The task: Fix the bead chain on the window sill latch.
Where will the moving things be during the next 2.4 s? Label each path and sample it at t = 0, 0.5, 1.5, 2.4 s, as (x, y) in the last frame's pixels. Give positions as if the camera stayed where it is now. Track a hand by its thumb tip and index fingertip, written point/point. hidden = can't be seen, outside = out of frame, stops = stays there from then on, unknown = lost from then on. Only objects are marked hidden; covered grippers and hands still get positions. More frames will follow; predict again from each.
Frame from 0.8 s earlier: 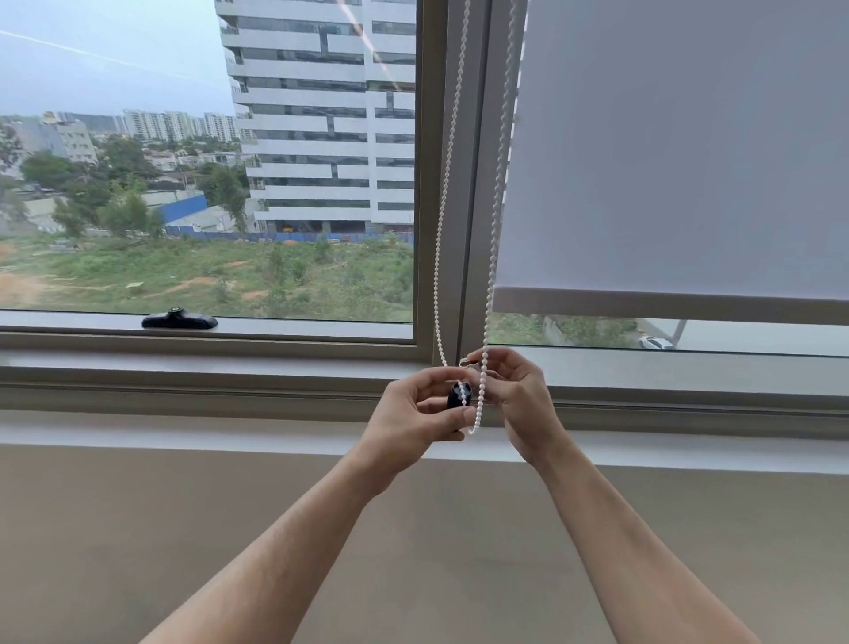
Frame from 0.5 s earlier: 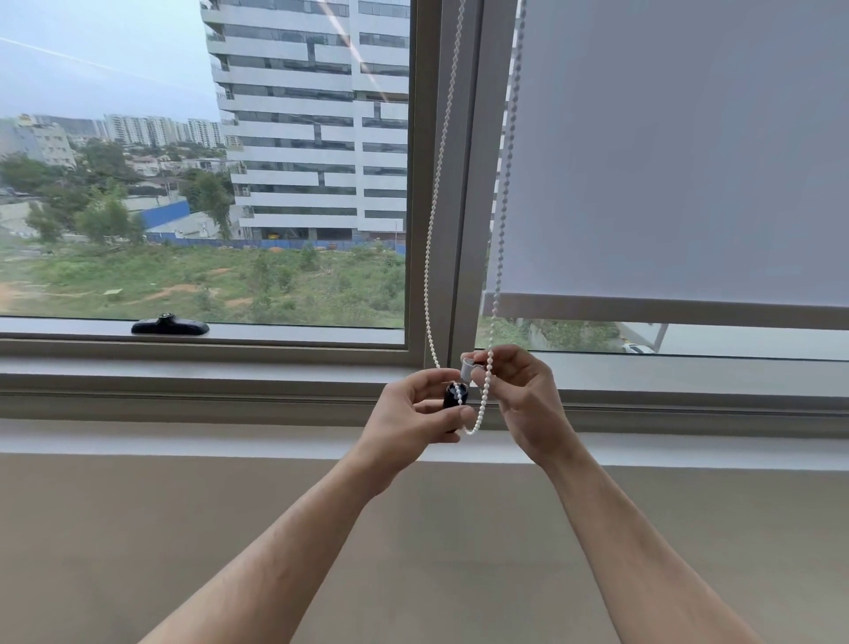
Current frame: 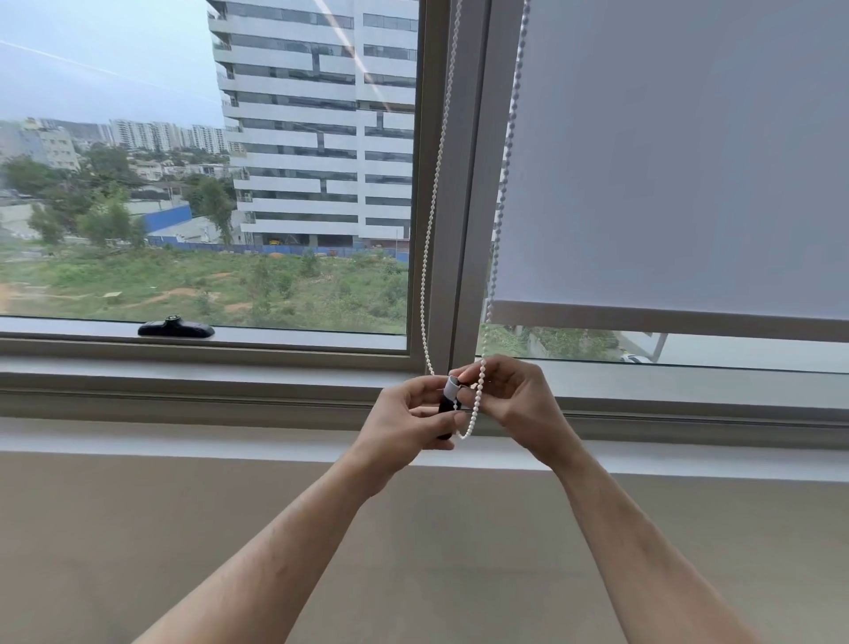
white bead chain: (482, 365) (461, 364) (503, 366) (454, 378)
black chain weight: (447, 414) (446, 427) (438, 428) (446, 475)
small grey clip: (452, 389) (452, 394) (444, 398) (452, 443)
left hand: (470, 420)/(464, 388) (457, 418)/(466, 393) (445, 426)/(444, 401) (449, 469)/(438, 449)
right hand: (458, 397)/(463, 384) (455, 399)/(466, 396) (445, 401)/(453, 384) (450, 462)/(454, 429)

